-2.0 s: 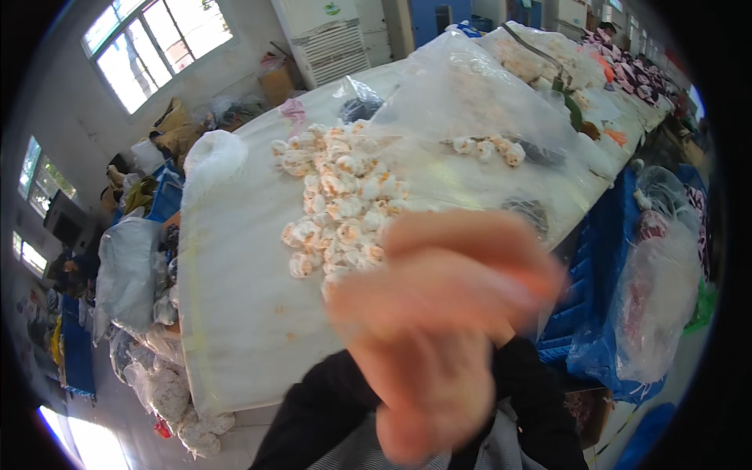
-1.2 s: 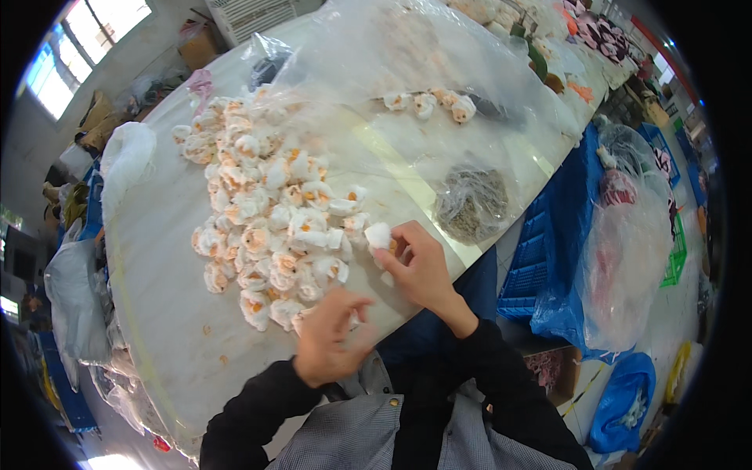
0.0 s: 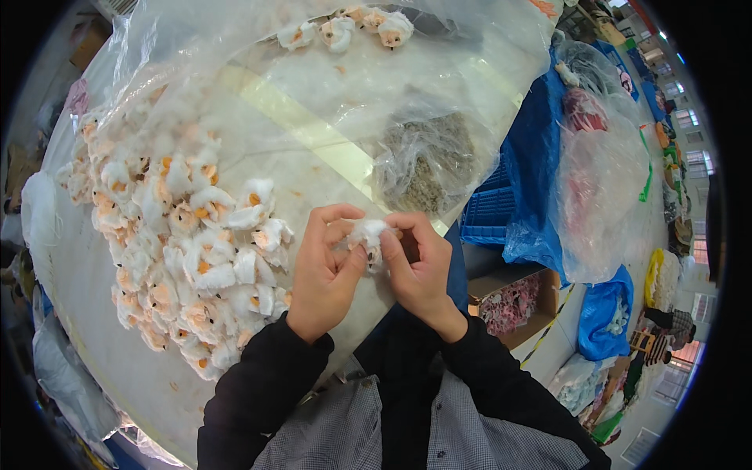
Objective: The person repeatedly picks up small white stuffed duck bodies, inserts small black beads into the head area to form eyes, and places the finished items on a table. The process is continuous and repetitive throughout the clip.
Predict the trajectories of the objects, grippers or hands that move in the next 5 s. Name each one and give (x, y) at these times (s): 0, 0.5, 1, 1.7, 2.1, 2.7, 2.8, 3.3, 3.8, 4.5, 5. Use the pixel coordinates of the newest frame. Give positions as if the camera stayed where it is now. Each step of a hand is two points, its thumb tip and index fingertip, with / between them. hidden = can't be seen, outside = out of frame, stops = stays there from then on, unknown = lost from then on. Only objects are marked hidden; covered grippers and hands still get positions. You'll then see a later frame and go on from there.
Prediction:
small white plush duck body: (370, 240) (367, 231) (374, 280) (367, 265) (367, 264) (367, 265) (368, 265) (367, 262) (372, 264) (369, 266) (373, 271)
left hand: (364, 250)/(354, 212) (363, 244)/(349, 215) (392, 280)/(392, 268) (374, 256)/(377, 250) (372, 254)/(374, 247) (372, 255)/(372, 249) (373, 255)/(373, 248) (376, 255)/(376, 246) (377, 256)/(378, 250) (377, 261)/(379, 250) (378, 266)/(383, 253)
right hand: (378, 234)/(384, 224) (377, 251)/(382, 245) (392, 269)/(396, 264) (427, 188)/(429, 185) (421, 180)/(424, 178) (392, 241)/(396, 233) (393, 242)/(396, 235) (391, 246)/(392, 238) (392, 250)/(393, 246) (391, 259)/(393, 253) (391, 263)/(388, 254)

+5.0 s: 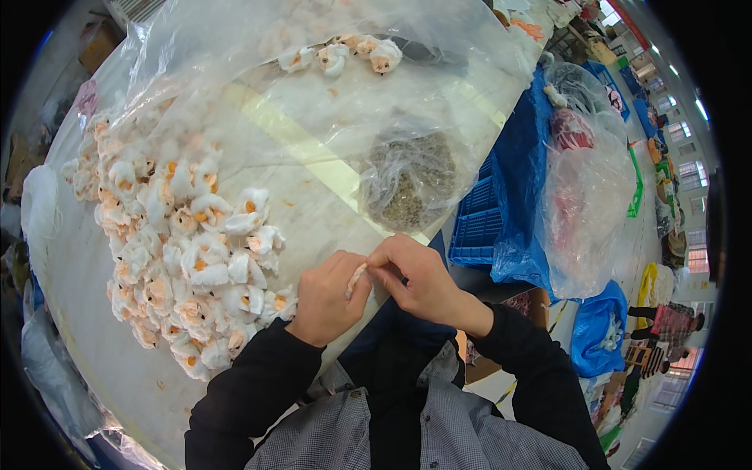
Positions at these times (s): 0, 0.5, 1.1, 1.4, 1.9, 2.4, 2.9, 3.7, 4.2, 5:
small white plush duck body: (357, 278) (353, 255) (364, 253) (360, 255) (363, 284) (353, 273) stops
left hand: (362, 274)/(367, 262) (355, 269)/(350, 233) (353, 260)/(345, 228) (350, 257)/(343, 226) (378, 285)/(379, 268) (363, 275)/(361, 264) (359, 267)/(357, 256) (363, 269)/(363, 259) stops
right hand: (375, 272)/(372, 263) (380, 258)/(382, 250) (388, 256)/(395, 248) (366, 272)/(377, 267) (377, 273)/(382, 269) (401, 240)/(407, 234) (410, 200)/(411, 195) (381, 254)/(383, 248) (382, 256)/(381, 250) (378, 261)/(374, 252)

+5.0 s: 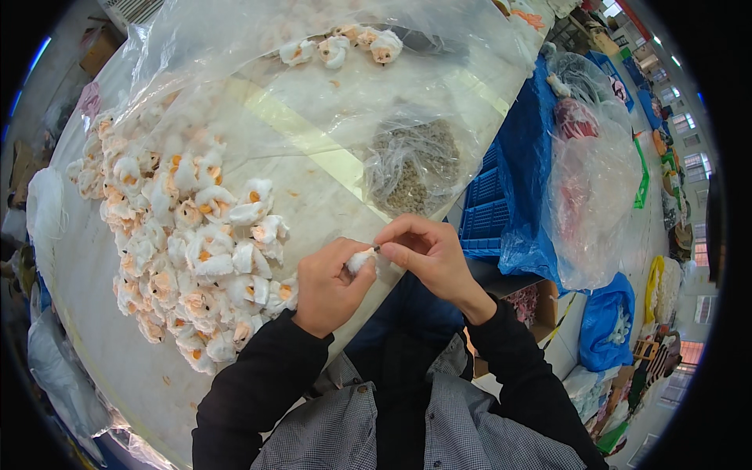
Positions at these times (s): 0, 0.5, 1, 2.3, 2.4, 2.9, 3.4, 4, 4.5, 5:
small white plush duck body: (270, 234) (270, 234) (270, 234) (262, 219) (264, 209) (397, 231) (375, 231) (372, 254) (372, 255) (362, 239)
left hand: (371, 264)/(369, 250) (369, 262)/(371, 250) (369, 266)/(369, 254) (370, 293)/(369, 270) (370, 298)/(369, 275) (367, 250)/(337, 194) (370, 254)/(354, 214) (381, 267)/(387, 246) (382, 266)/(387, 250) (365, 254)/(372, 235)
right hand: (384, 250)/(380, 241) (380, 254)/(385, 248) (377, 258)/(380, 252) (261, 213)/(256, 199) (261, 210)/(261, 194) (396, 219)/(395, 214) (383, 221)/(389, 213) (394, 260)/(395, 259) (391, 261)/(395, 258) (410, 186)/(417, 185)

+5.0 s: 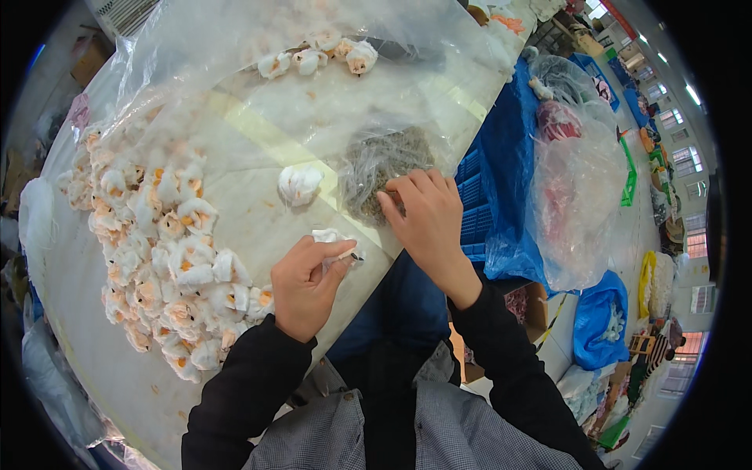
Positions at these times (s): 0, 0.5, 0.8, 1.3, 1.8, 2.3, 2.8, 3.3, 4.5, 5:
small white plush duck body: (337, 248) (340, 246) (341, 249) (344, 256) (344, 257) (343, 252) (344, 255) (340, 262) (339, 265) (361, 268)
left hand: (342, 262)/(348, 244) (339, 259)/(345, 241) (339, 253)/(344, 240) (340, 256)/(343, 244) (341, 257)/(344, 245) (344, 256)/(345, 242) (344, 257)/(345, 243) (345, 259)/(345, 249) (344, 262)/(347, 252) (358, 268)/(365, 244)
right hand: (386, 194)/(392, 193) (392, 190)/(394, 186) (396, 195)/(394, 186) (397, 199)/(393, 190) (395, 197)/(393, 188) (360, 253)/(353, 237) (359, 256)/(353, 241) (363, 259)/(362, 254) (357, 261)/(362, 253) (384, 274)/(390, 273)

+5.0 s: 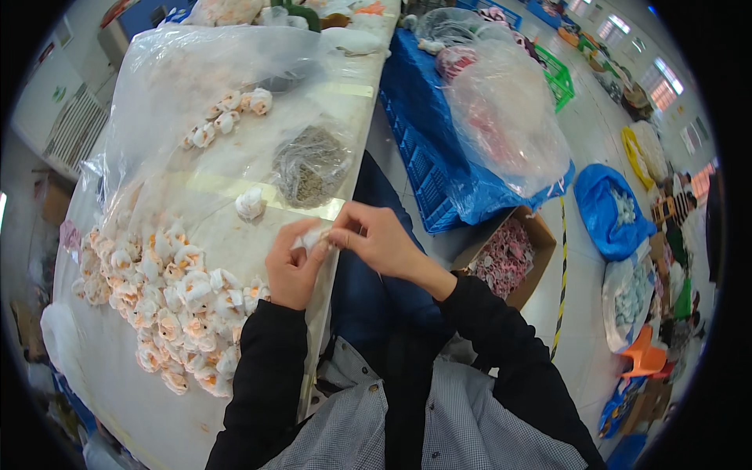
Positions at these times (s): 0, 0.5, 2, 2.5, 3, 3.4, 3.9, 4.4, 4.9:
small white plush duck body: (315, 240) (327, 206) (303, 230) (321, 248) (316, 253) stops
left hand: (318, 245)/(314, 224) (329, 245)/(302, 201) (313, 243)/(304, 224) (326, 244)/(319, 223) (316, 241)/(311, 229) stops
right hand: (333, 235)/(339, 234) (346, 211)/(349, 221) (319, 230)/(320, 221) (328, 233)/(329, 230) (322, 207)/(322, 200) (315, 184)/(309, 175) (316, 201)/(315, 198) (315, 223)/(311, 222) (320, 231)/(318, 221)

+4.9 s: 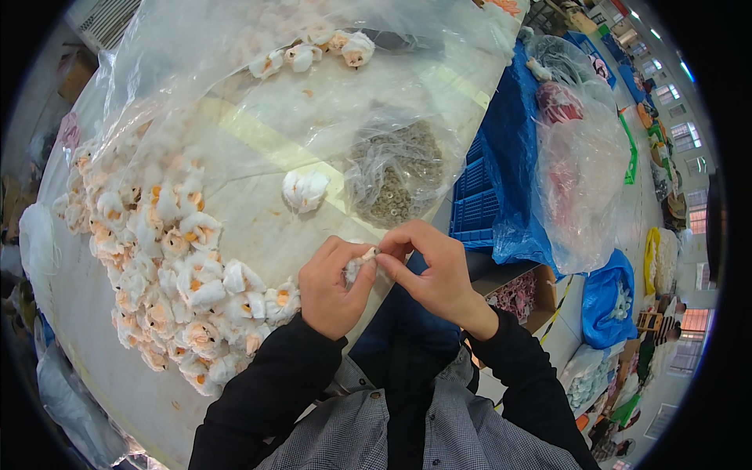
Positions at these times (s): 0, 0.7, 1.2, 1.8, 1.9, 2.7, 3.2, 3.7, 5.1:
small white plush duck body: (360, 263) (363, 268) (370, 266) (359, 266) (354, 254) (331, 51) stops
small white plush duck body: (305, 190) (305, 190) (305, 190) (305, 190) (305, 190) (307, 193) (370, 240) (372, 252) (367, 260)
left hand: (371, 264)/(369, 251) (370, 266)/(372, 255) (371, 270)/(375, 257) (367, 265)/(366, 245) (365, 264)/(346, 225) (348, 259)/(337, 237) (355, 261)/(326, 214) (365, 257)/(348, 225) (372, 270)/(378, 244)
right hand: (382, 261)/(385, 247) (386, 261)/(387, 256) (387, 264)/(387, 257) (377, 261)/(374, 247) (374, 254)/(371, 242) (344, 200)/(332, 190) (377, 240)/(369, 228) (383, 263)/(382, 218) (385, 259)/(392, 254)

